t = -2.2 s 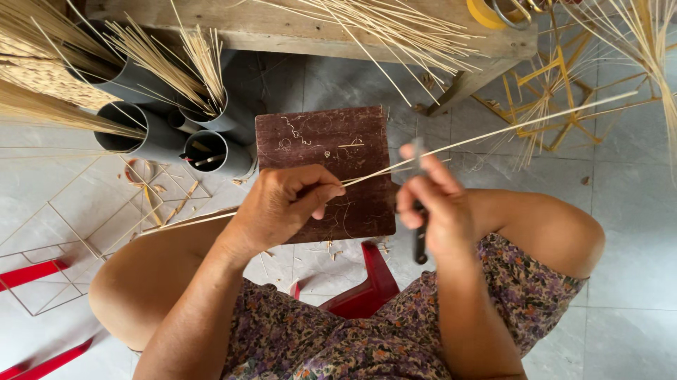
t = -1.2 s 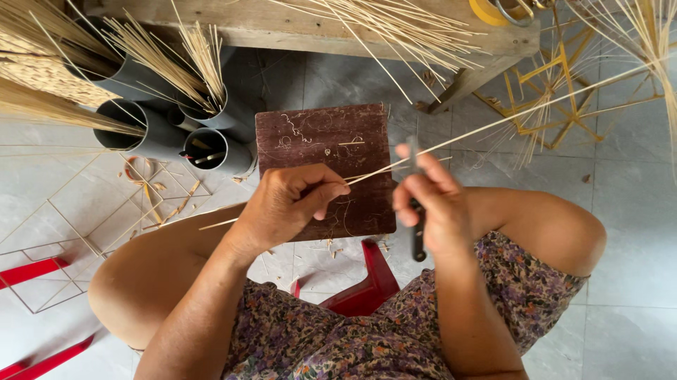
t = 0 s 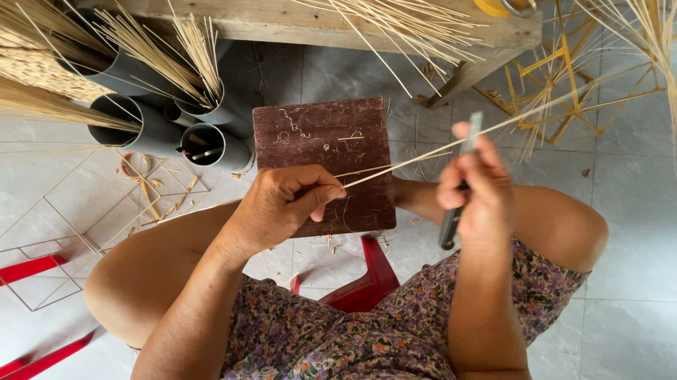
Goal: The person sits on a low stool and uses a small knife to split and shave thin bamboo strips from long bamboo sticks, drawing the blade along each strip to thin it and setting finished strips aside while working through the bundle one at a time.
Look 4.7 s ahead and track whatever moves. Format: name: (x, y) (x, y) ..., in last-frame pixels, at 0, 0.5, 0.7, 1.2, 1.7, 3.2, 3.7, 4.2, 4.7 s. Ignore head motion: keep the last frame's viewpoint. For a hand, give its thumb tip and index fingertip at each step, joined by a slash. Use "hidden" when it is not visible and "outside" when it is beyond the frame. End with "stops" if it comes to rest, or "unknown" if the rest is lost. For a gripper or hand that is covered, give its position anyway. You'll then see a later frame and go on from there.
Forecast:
small black-handled knife: (461, 182) (433, 193) (398, 208) (467, 180) (450, 181) (406, 205) (433, 186) (447, 179) (374, 209)
long thin bamboo strip: (450, 146) (452, 140) (444, 140) (453, 143) (435, 146) (452, 135) (452, 135) (365, 156) (319, 183)
left hand: (335, 190)/(342, 193) (336, 187)/(342, 183) (344, 188)/(347, 187) (342, 190)/(346, 190) (342, 190)/(345, 192) (343, 186)/(344, 182) (315, 186)/(316, 180) (302, 179)/(312, 171) (344, 181)/(350, 171)
right hand: (470, 156)/(462, 129) (427, 171)/(420, 136) (394, 190)/(384, 159) (468, 157)/(466, 122) (445, 159)/(439, 127) (402, 185)/(395, 147) (434, 162)/(428, 132) (453, 156)/(449, 125) (372, 188)/(361, 158)

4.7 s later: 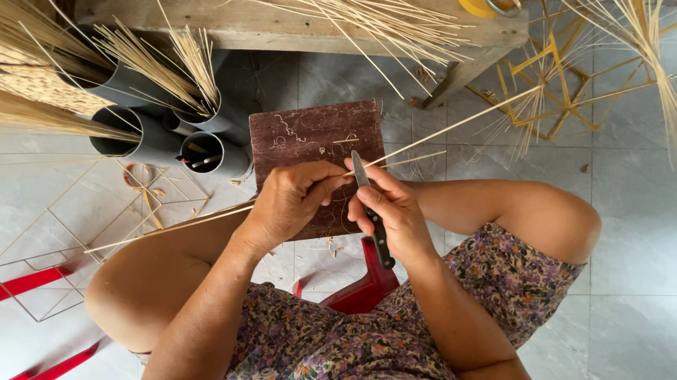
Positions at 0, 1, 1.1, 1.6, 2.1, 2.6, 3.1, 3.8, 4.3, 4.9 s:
small black-handled knife: (371, 209) (385, 201) (386, 200) (442, 178) (378, 205) (376, 208) (459, 178) (559, 81) outside (378, 220)
long thin bamboo strip: (315, 185) (296, 172) (302, 175) (272, 185) (328, 171) (361, 168) (272, 180) (418, 5) hidden hidden
long thin bamboo strip: (389, 165) (389, 165) (389, 165) (389, 165) (389, 165) (389, 165) (389, 165) (389, 165) (389, 165) (304, 189)
left hand: (340, 183)/(345, 172) (317, 174)/(320, 162) (325, 177)/(325, 165) (310, 179)/(310, 176) (322, 176)/(322, 171) (331, 182)/(332, 175) (313, 169)/(311, 167) (251, 163)/(248, 147) (347, 212)/(343, 199) (316, 168)/(314, 166)
right hand: (368, 188)/(356, 159) (378, 181)/(372, 144) (377, 179)/(369, 144) (449, 155)/(445, 125) (376, 188)/(370, 151) (371, 188)/(362, 159) (450, 159)/(456, 139) (534, 88)/(536, 82) outside (366, 197)/(350, 205)

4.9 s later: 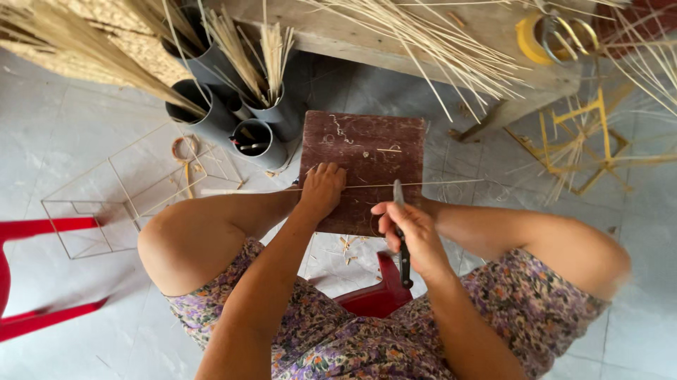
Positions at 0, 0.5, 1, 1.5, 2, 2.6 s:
small black-handled knife: (402, 232) (432, 260) (438, 283) (582, 254) (608, 243) (363, 285)
long thin bamboo strip: (341, 187) (437, 279) outside outside (464, 344) outside
left hand: (352, 172)/(350, 170) (402, 193)/(399, 189) (362, 272)/(365, 263) (289, 276)/(293, 271) (217, 264)/(218, 255) (315, 261)/(320, 239)
right hand: (395, 208)/(377, 214) (442, 235)/(431, 195) (437, 261)/(422, 220) (610, 232)/(621, 205) (650, 223)/(661, 201) (369, 279)/(348, 260)

